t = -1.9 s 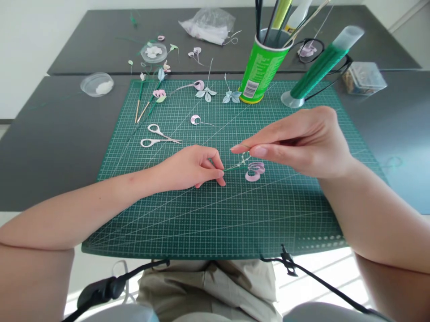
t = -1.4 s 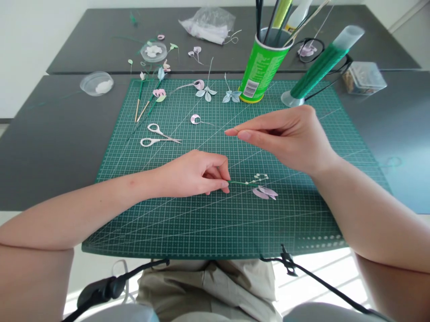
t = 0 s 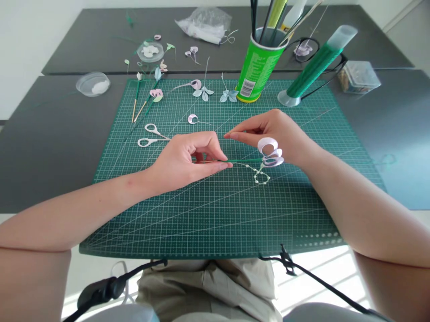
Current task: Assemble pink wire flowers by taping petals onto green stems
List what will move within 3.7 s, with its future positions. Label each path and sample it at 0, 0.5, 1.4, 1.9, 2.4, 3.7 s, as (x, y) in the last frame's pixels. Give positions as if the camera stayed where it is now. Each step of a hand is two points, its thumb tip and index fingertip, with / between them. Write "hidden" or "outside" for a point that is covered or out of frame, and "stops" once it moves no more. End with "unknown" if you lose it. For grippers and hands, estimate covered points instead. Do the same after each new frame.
pink wire flower with green stem and bead loop: (259, 160) (248, 126) (232, 125) (237, 155) (247, 162) (256, 173)
left hand: (229, 166)/(219, 167) (220, 141)/(209, 145) (214, 138)/(208, 139) (217, 155)/(218, 159) (222, 164)/(221, 167) (224, 169)/(223, 178)

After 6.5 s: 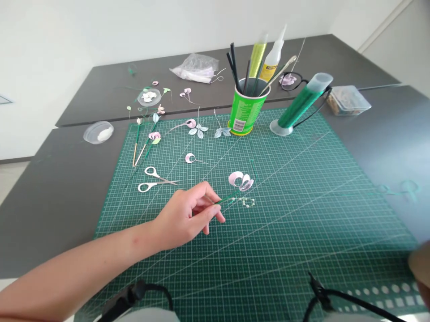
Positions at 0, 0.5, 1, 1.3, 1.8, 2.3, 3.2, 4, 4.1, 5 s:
pink wire flower with green stem and bead loop: (236, 192) (234, 188) (231, 186) (226, 182) (222, 177) (220, 176) (245, 228) (234, 186) (231, 183) (224, 178)
left hand: (218, 210)/(213, 210) (218, 204)/(212, 205) (218, 203)/(211, 206) (213, 200)/(206, 203) (211, 198)/(206, 201) (211, 193)/(204, 195) (223, 233)/(215, 238) (210, 204)/(208, 209) (209, 198)/(205, 205) (209, 189)/(208, 190)

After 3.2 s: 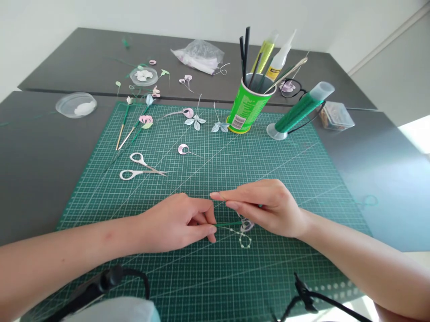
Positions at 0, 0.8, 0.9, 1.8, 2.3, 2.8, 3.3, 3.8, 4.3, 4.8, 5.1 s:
pink wire flower with green stem and bead loop: (239, 226) (235, 180) (231, 177) (223, 172) (223, 171) (237, 215) (246, 226) (235, 174) (221, 155) stops
left hand: (215, 230)/(206, 236) (206, 198)/(203, 203) (205, 191)/(200, 198) (205, 182)/(203, 183) (205, 181)/(203, 186) (210, 210)/(210, 220) (214, 222)/(214, 232) (207, 188)/(202, 196) (204, 174)/(202, 174) stops
right hand: (227, 204)/(209, 199) (221, 191)/(213, 193) (221, 195)/(212, 198) (223, 213)/(212, 211) (227, 247)/(210, 245) (241, 212)/(223, 202) (228, 178)/(216, 175) (225, 183)/(219, 188) (225, 196)/(215, 200) (236, 168)/(235, 168) (247, 168)/(251, 157)

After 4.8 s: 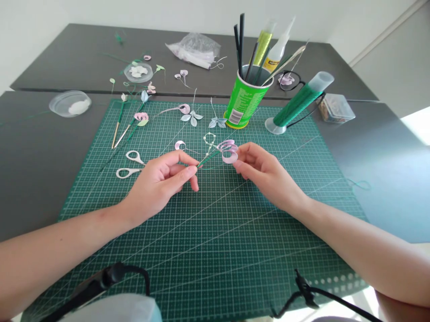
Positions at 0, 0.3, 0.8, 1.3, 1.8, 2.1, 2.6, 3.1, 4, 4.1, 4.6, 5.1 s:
pink wire flower with green stem and bead loop: (218, 150) (215, 148) (216, 149) (215, 149) (213, 147) (213, 148) (224, 177) (236, 218) (227, 168) (220, 158) (215, 152) (215, 156)
left hand: (198, 169)/(196, 171) (197, 167)/(194, 171) (198, 167)/(194, 170) (198, 166)/(195, 170) (197, 164)/(194, 168) (196, 166)/(194, 170) (203, 184)/(200, 191) (208, 215)/(209, 220) (193, 179)/(198, 180) (192, 174)/(196, 173) (192, 168)/(196, 168) (197, 170)/(198, 172)
right hand: (231, 162)/(231, 163) (243, 162)/(247, 150) (219, 194)/(215, 196) (218, 189)/(254, 196) (224, 177)/(220, 175) (222, 198)/(214, 199) (228, 215)/(212, 211) (232, 191)/(211, 188) (222, 179)/(211, 180) (222, 181)/(210, 181) (220, 196)/(215, 200) (221, 220)/(216, 223)

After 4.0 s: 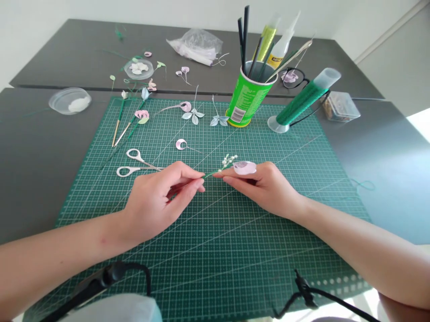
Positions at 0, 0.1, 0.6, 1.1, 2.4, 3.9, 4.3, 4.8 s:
pink wire flower with green stem and bead loop: (230, 167) (223, 157) (217, 150) (218, 155) (235, 213) (243, 207) (240, 195) (234, 171)
left hand: (195, 179)/(200, 180) (194, 173)/(198, 172) (193, 167)/(198, 167) (199, 169)/(200, 171) (209, 209)/(207, 219) (210, 207)/(210, 210) (209, 201)/(207, 204) (206, 186)/(202, 187)
right hand: (225, 179)/(213, 179) (224, 181)/(212, 181) (222, 195)/(216, 200) (223, 220)/(218, 224) (233, 197)/(215, 194) (224, 173)/(214, 175) (223, 177)/(213, 177) (222, 188)/(214, 192)

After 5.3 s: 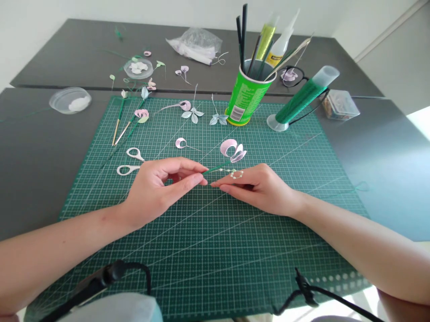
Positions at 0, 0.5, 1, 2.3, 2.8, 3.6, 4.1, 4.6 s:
pink wire flower with green stem and bead loop: (228, 163) (227, 160) (226, 159) (220, 156) (220, 155) (222, 155) (231, 185) (235, 202)
left hand: (202, 176)/(206, 172) (206, 176)/(206, 173) (205, 176)/(208, 173) (201, 173)/(200, 173) (202, 174)/(197, 175) (204, 175)/(198, 175) (211, 189)/(204, 192) (208, 200)/(211, 204)
right hand: (221, 189)/(211, 188) (221, 192)/(208, 190) (222, 195)/(208, 192) (232, 154)/(227, 165) (227, 172)/(216, 155) (226, 189)/(208, 177) (236, 216)/(212, 215) (242, 187)/(209, 182)

